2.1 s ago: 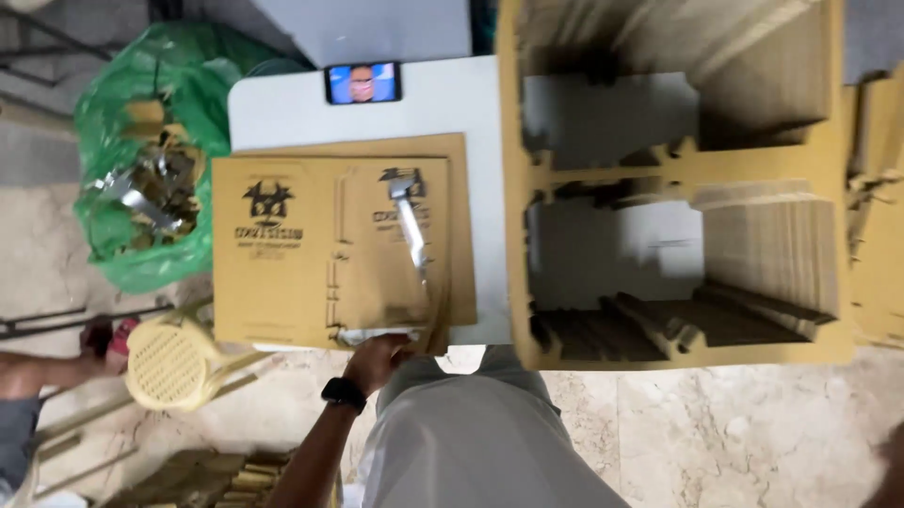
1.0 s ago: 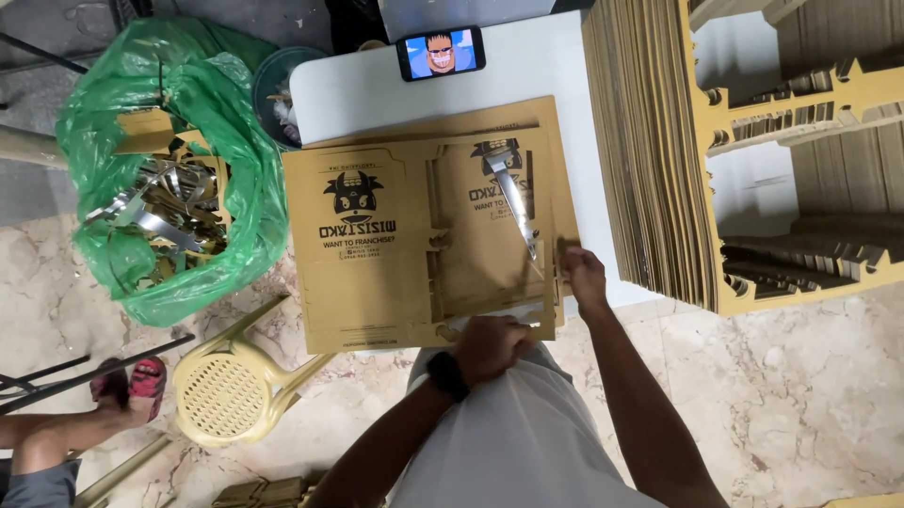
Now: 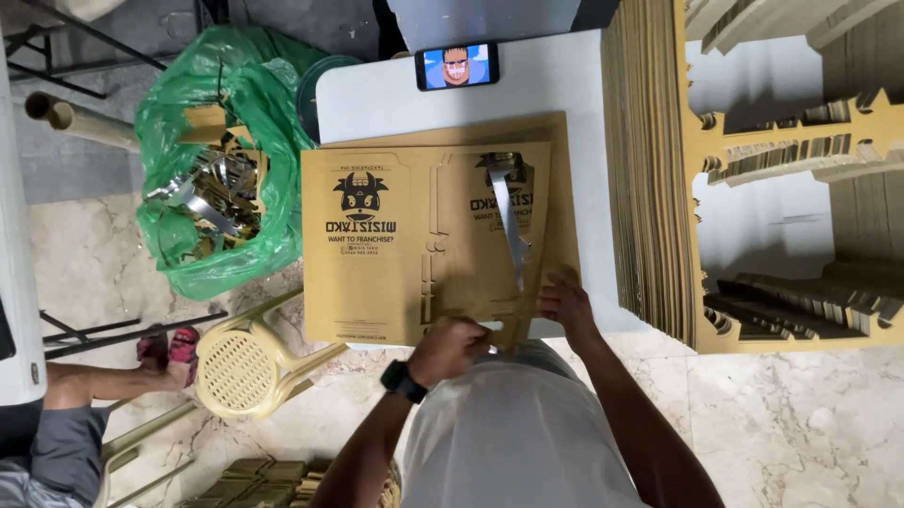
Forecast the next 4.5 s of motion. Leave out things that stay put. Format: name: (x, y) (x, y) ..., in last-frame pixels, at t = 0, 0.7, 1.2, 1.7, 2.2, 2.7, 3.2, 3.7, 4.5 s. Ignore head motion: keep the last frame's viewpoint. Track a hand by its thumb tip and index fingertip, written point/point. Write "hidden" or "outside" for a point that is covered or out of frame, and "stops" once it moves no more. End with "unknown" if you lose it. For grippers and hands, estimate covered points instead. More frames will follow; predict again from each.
left hand: (492, 347)/(491, 347) (471, 359)/(466, 351) (441, 353)/(444, 341) (446, 352)/(444, 343) (438, 344)/(440, 331) (465, 356)/(465, 338) (484, 341)/(483, 339) (522, 339)/(511, 343) (474, 338)/(468, 325)
right hand: (556, 279)/(549, 280) (523, 248)/(510, 255) (498, 202)/(487, 203) (536, 197)/(543, 197) (540, 200)/(530, 188) (548, 165)/(548, 161) (550, 218)/(562, 215) (535, 292)/(551, 282) (538, 297)/(557, 272)

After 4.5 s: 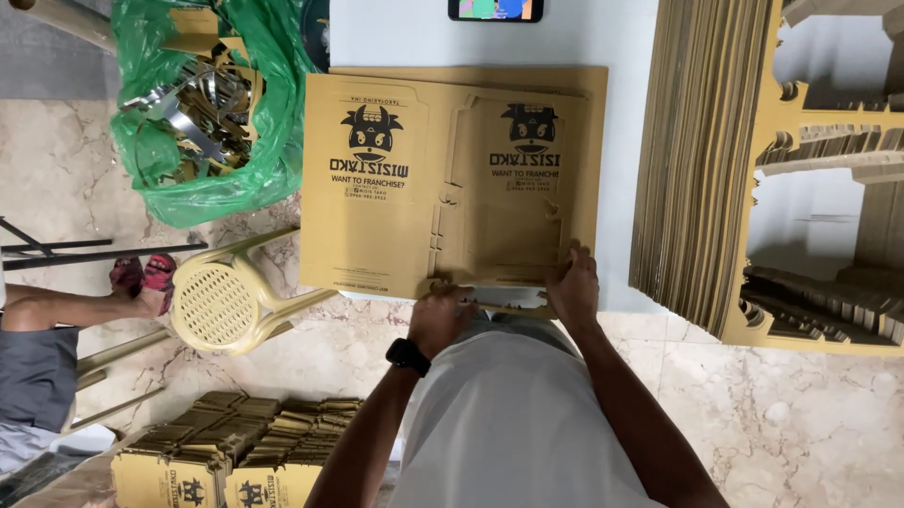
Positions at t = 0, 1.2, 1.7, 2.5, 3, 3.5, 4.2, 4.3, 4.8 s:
left hand: (478, 307)/(472, 293) (540, 241)/(519, 256) (512, 238)/(506, 241) (533, 242)/(516, 263) (540, 239)/(519, 247) (512, 240)/(501, 239) (321, 257)/(309, 237) (314, 249)/(299, 228) (326, 175)/(312, 156)
right hand: (549, 272)/(572, 248) (522, 266)/(533, 241) (535, 271)/(539, 255) (534, 266)/(532, 252) (539, 264)/(539, 251) (545, 273)/(560, 254) (549, 273)/(550, 241) (549, 273)/(551, 241) (559, 270)/(557, 252)

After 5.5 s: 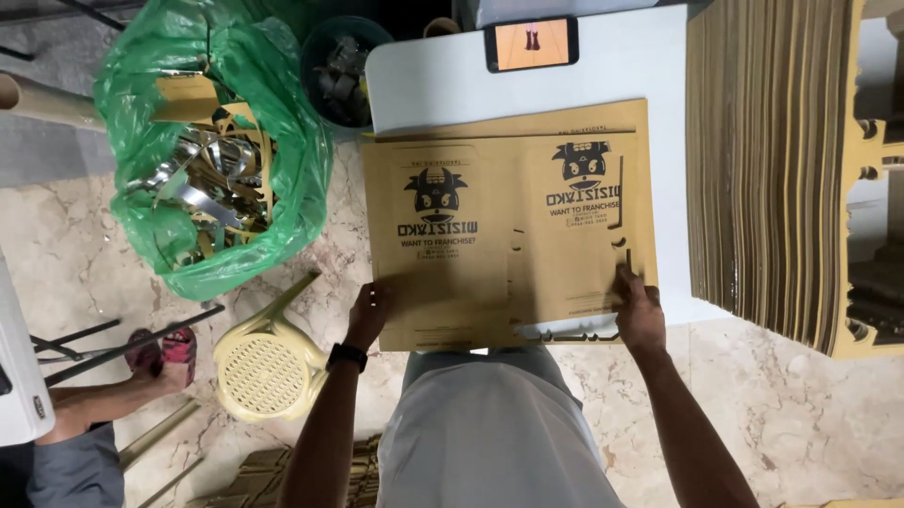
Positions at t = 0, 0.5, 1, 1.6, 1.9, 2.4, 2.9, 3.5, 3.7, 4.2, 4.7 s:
stack of printed die-cut brown cardboard sheets: (506, 240) (512, 248) (512, 237) (510, 244) (510, 241) (509, 242) (513, 235) (511, 237) (513, 233) (512, 232) (521, 227)
left hand: (390, 285)/(381, 282) (409, 288)/(408, 291) (386, 277)/(399, 286) (422, 287)/(397, 283) (414, 289)/(393, 288) (417, 259)/(385, 238) (493, 181)/(431, 146) (495, 184)/(423, 152) (495, 188)/(424, 151) (504, 250)/(486, 181) (515, 245)/(492, 179)
right hand: (622, 303)/(625, 269) (648, 290)/(642, 269) (602, 265)/(613, 242) (487, 190)/(511, 185) (496, 187)/(506, 182) (499, 190)/(511, 178) (503, 195)/(515, 179) (503, 203)/(515, 195) (508, 184)/(517, 184) (501, 182)/(519, 183) (501, 178)/(492, 193)

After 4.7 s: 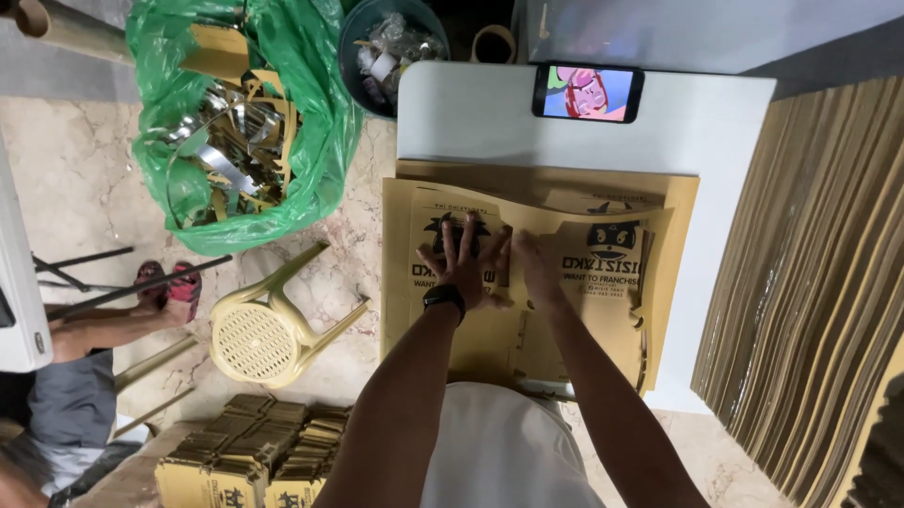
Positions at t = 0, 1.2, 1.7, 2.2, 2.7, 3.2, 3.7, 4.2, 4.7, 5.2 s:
stack of printed die-cut brown cardboard sheets: (520, 289) (516, 289) (506, 292) (496, 298) (494, 301) (490, 297) (490, 293) (499, 288) stops
left hand: (509, 307)/(501, 231) (499, 315)/(490, 244) (489, 307)/(487, 246) (412, 252)/(402, 228) (391, 220)/(377, 214) (399, 216)/(385, 220) (395, 218)/(378, 219) (399, 187)/(406, 181) (396, 193)/(403, 188) (411, 195)/(417, 186)
right hand: (510, 235)/(499, 243) (531, 244)/(514, 290) (517, 274)/(494, 316) (501, 256)/(496, 258) (511, 244)/(528, 240) (378, 240)/(397, 264) (387, 237)/(403, 258) (404, 204)/(399, 239) stops

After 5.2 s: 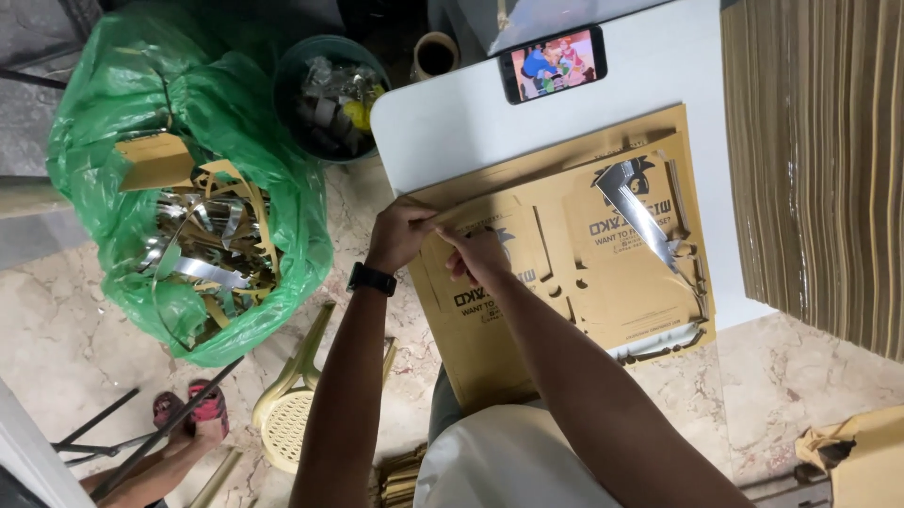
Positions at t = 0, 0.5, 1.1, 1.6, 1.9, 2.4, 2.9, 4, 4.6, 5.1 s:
left hand: (439, 221)/(439, 210) (435, 230)/(440, 220) (436, 235)/(441, 231) (416, 249)/(400, 224) (408, 246)/(409, 232) (408, 243)/(407, 232) (415, 252)/(400, 233) (422, 239)/(419, 232) (421, 252)/(411, 232) (427, 250)/(422, 235)
right hand: (438, 229)/(446, 264) (445, 234)/(447, 265) (443, 229)/(452, 267) (428, 245)/(442, 273) (427, 238)/(441, 272) (421, 241)/(445, 274) (422, 243)/(445, 273) (432, 235)/(441, 273) (430, 244)/(444, 273) (431, 243)/(444, 269)

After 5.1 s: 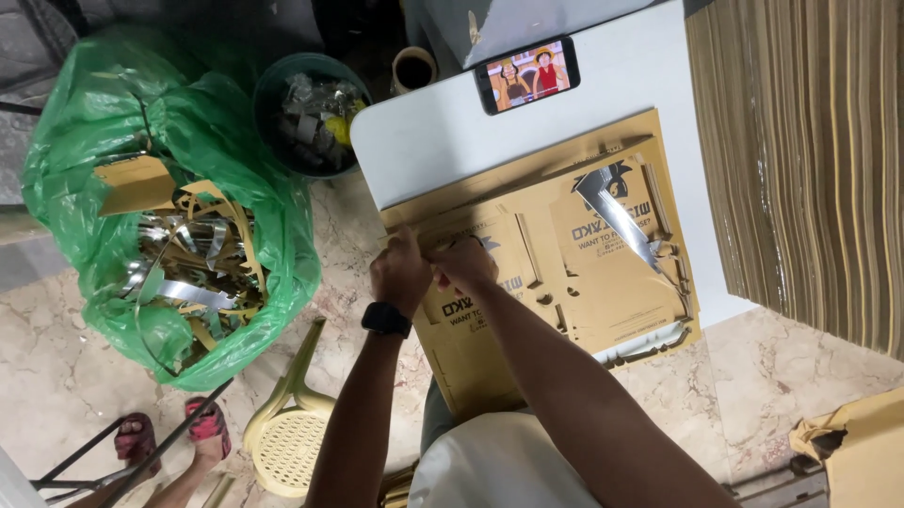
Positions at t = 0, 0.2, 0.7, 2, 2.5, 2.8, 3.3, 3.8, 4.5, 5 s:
left hand: (415, 259)/(410, 244) (413, 253)/(399, 240) (412, 252)/(419, 257) (422, 238)/(410, 224) (414, 251)/(414, 234) (449, 262)/(457, 249) (429, 276)/(403, 275) (439, 310)/(418, 295) (439, 301)/(415, 298) (416, 291)/(429, 296)
right hand: (418, 252)/(433, 278) (420, 245)/(432, 278) (421, 235)/(437, 280) (420, 242)/(435, 279) (421, 235)/(437, 279) (440, 248)/(454, 256) (424, 249)/(430, 265) (436, 308)/(446, 320) (441, 316)/(454, 331) (439, 322)/(455, 339)

